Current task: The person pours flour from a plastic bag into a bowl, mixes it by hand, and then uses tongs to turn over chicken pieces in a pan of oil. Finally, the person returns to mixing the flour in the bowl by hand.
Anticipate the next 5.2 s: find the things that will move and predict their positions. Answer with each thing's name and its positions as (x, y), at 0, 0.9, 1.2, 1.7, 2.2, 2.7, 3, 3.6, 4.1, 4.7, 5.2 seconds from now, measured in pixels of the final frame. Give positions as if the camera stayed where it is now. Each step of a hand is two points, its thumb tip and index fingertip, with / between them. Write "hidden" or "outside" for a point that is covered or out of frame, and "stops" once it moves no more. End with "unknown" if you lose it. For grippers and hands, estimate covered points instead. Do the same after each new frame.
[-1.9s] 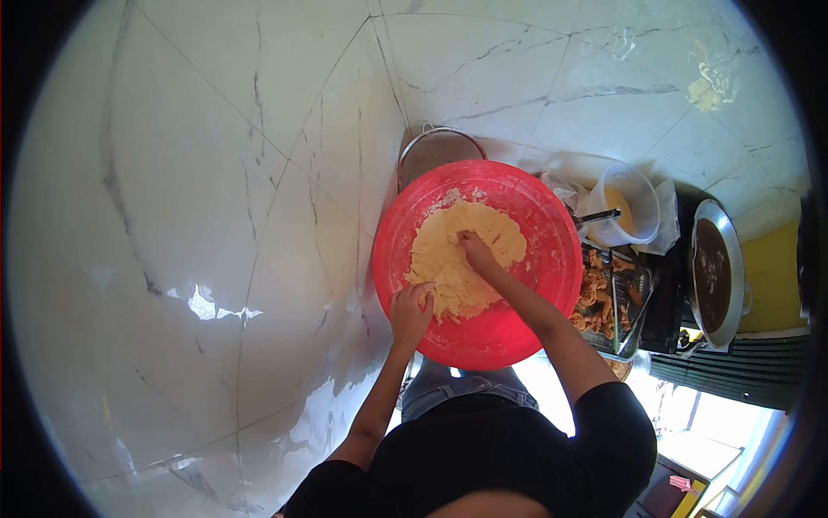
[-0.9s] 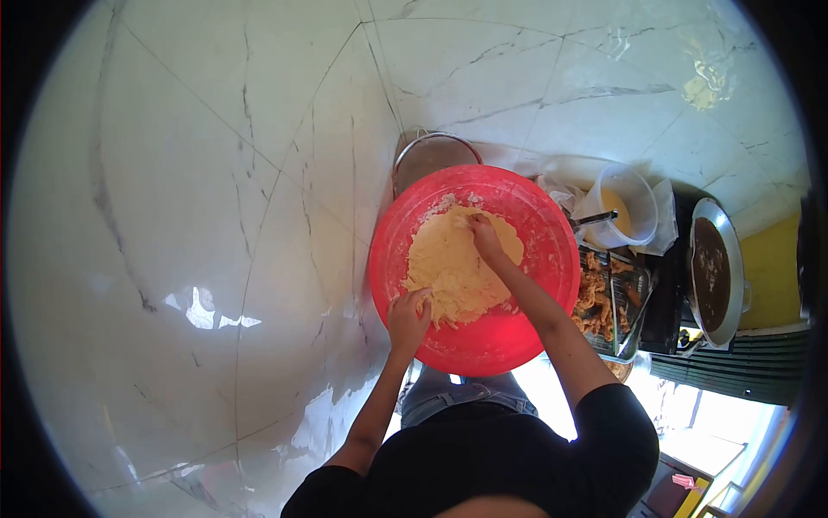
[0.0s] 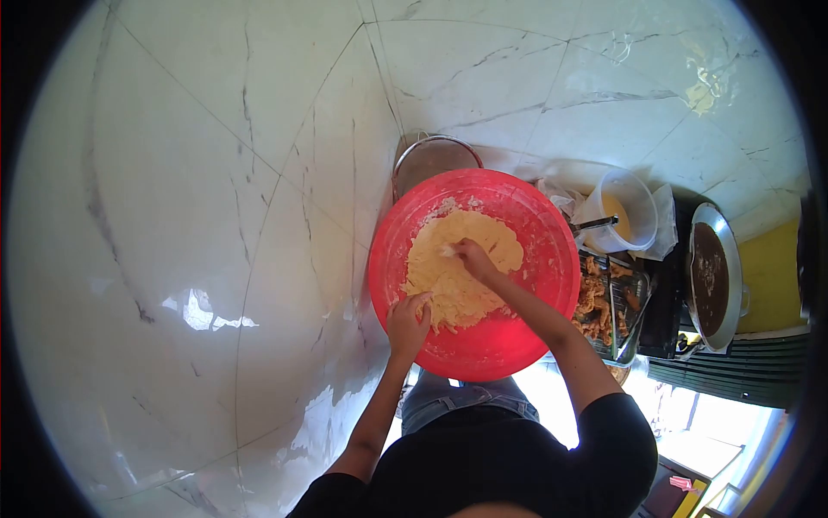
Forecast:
right hand: (458, 255)/(452, 247) (481, 244)/(478, 240) (479, 243)/(476, 239) (463, 263)/(458, 257) (464, 254)/(458, 245) (445, 254)/(436, 245) (441, 255)/(435, 247) (452, 259)/(454, 259) (485, 245)/(485, 236) (467, 245)/(468, 235) (472, 256)/(463, 246)

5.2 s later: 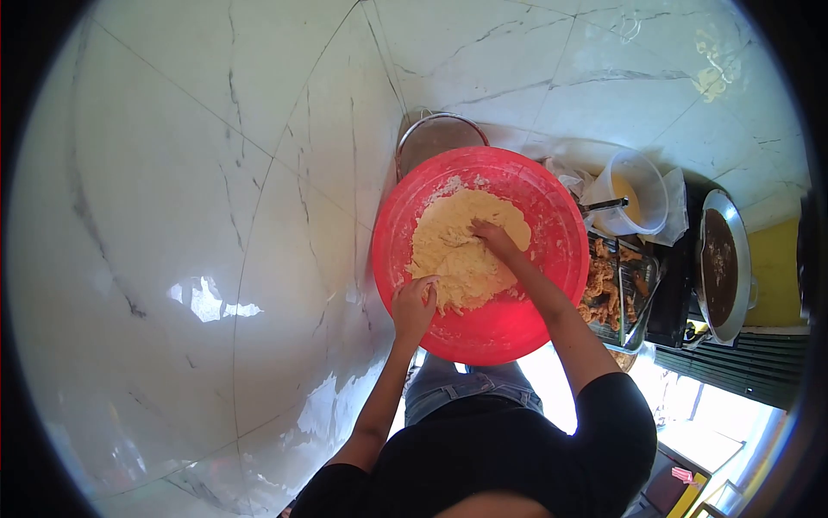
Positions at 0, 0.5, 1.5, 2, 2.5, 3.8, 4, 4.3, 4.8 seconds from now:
right hand: (479, 237)/(469, 226) (461, 247)/(453, 235) (459, 243)/(451, 226) (455, 247)/(444, 233) (470, 246)/(471, 236) (478, 226)/(476, 215) (492, 228)/(490, 223) (545, 283)/(550, 269) (523, 448)/(524, 450)

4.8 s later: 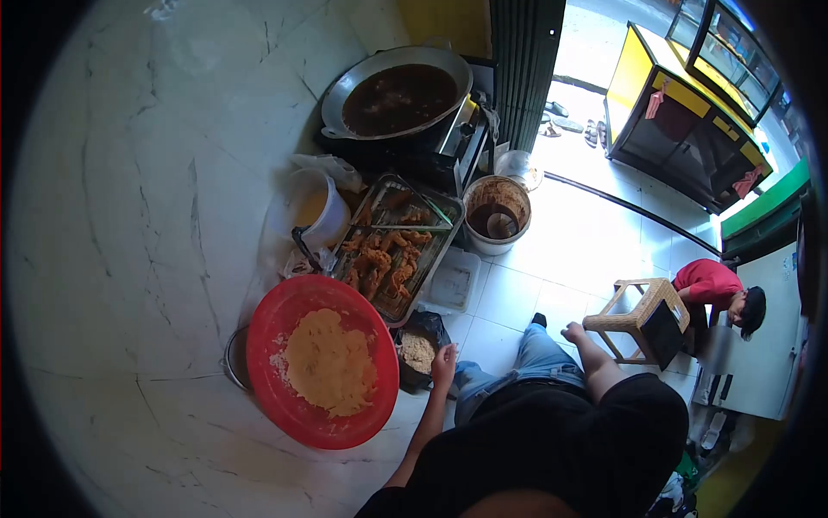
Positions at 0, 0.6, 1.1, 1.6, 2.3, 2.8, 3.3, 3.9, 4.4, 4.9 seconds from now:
left hand: (454, 349)/(454, 347) (513, 276)/(508, 279) (502, 140)/(498, 145) (479, 124)/(476, 132) (463, 131)/(465, 138) (458, 141)/(464, 139) (464, 139)/(471, 137) (450, 141)/(445, 150) (451, 149)/(442, 154) (452, 151)/(444, 156)
right hand: (559, 333)/(565, 330) (597, 287)/(593, 288) (537, 97)/(530, 93) (496, 62)/(494, 56) (496, 66)/(493, 59) (496, 66)/(496, 59) (496, 62)/(498, 56) (472, 131)/(476, 137) (467, 134)/(471, 135) (468, 134)/(466, 129)

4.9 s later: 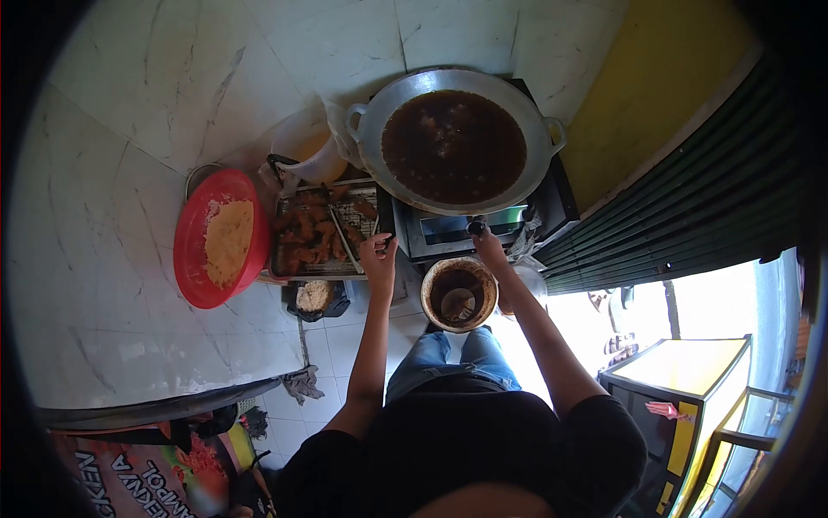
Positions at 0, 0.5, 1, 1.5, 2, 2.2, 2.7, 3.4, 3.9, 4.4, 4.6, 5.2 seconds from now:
metal tongs with green grips: (348, 241) (348, 241) (348, 241) (350, 233) (335, 226) (324, 227) (309, 237) (334, 200) (486, 108) (487, 133) (480, 134) (492, 135)
left hand: (396, 241)/(387, 236) (383, 287)/(375, 281) (321, 299)/(313, 292) (311, 273)/(310, 266) (323, 252)/(338, 256) (322, 238)/(357, 244) (301, 234)/(328, 229) (327, 253)/(347, 248) (376, 245)/(370, 236) (380, 253)/(372, 244) (379, 251)/(372, 242) (375, 249)/(367, 238)
right hand: (474, 235)/(482, 229) (460, 287)/(464, 290) (351, 281)/(355, 265) (350, 264)/(363, 254) (347, 253)/(358, 245) (340, 259)/(350, 250) (325, 287)/(334, 271) (358, 253)/(367, 244) (515, 147)/(533, 120) (518, 145)/(511, 120) (510, 144)/(504, 121) (522, 151)/(518, 124)

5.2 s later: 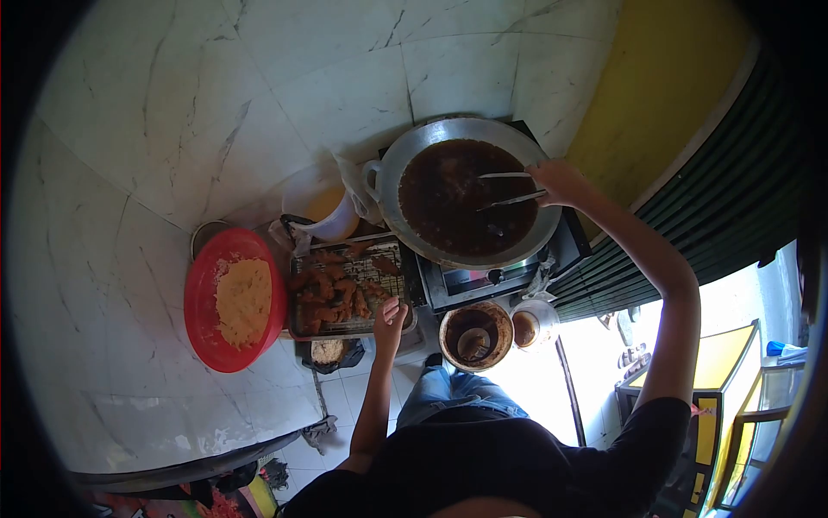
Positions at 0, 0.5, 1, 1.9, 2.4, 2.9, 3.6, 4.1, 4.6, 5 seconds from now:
metal tongs with green grips: (511, 188) (504, 187) (519, 189) (528, 187) (502, 154) (483, 164) (474, 178) (490, 162) (513, 162) (500, 170)
fried chicken piece: hidden (460, 189) (472, 189) (483, 199) hidden hidden hidden hidden hidden hidden
left hand: (406, 307)/(395, 297) (420, 304)/(403, 291) stops
right hand: (541, 201)/(536, 175) (531, 198)/(525, 177) (547, 202)/(542, 179) (558, 202)/(551, 176) (534, 170)/(518, 140) (511, 171)/(497, 151) (504, 185)/(490, 165) (521, 176)/(508, 149) (544, 170)/(529, 148) (529, 176)/(520, 161)

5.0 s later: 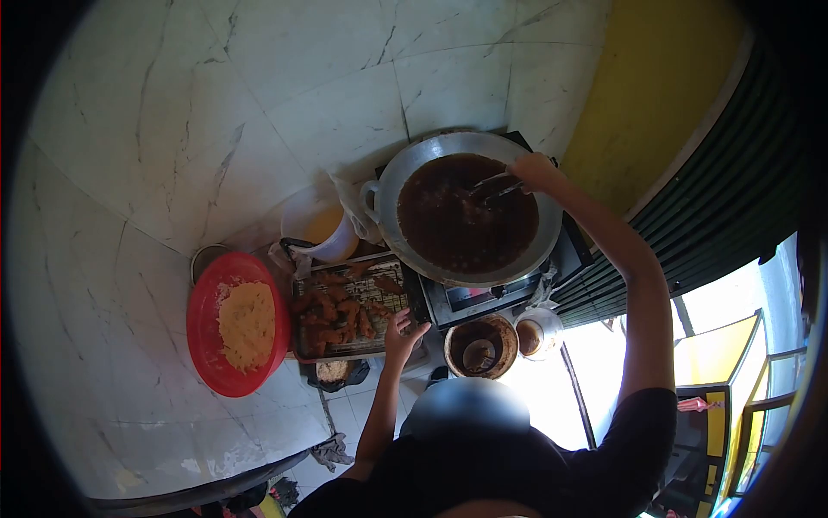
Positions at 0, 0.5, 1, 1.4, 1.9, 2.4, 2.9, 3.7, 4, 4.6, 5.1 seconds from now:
metal tongs with green grips: (498, 185) (517, 184) (522, 191) (524, 196) (538, 198) (554, 202) (558, 207) (525, 200) (514, 199) (516, 204) (548, 207)
curved fried chicken piece: (471, 202) (483, 193) (484, 205) (490, 210) (495, 239) stops
right hand: (528, 189)/(518, 175) (545, 194)/(534, 173) (552, 203)/(541, 181) (553, 208)/(544, 186) (572, 213)/(566, 191) (586, 214)/(578, 195) (591, 220)/(583, 201) (554, 214)/(550, 193) (538, 211)/(536, 192) (544, 214)/(539, 196) (579, 214)/(576, 202)

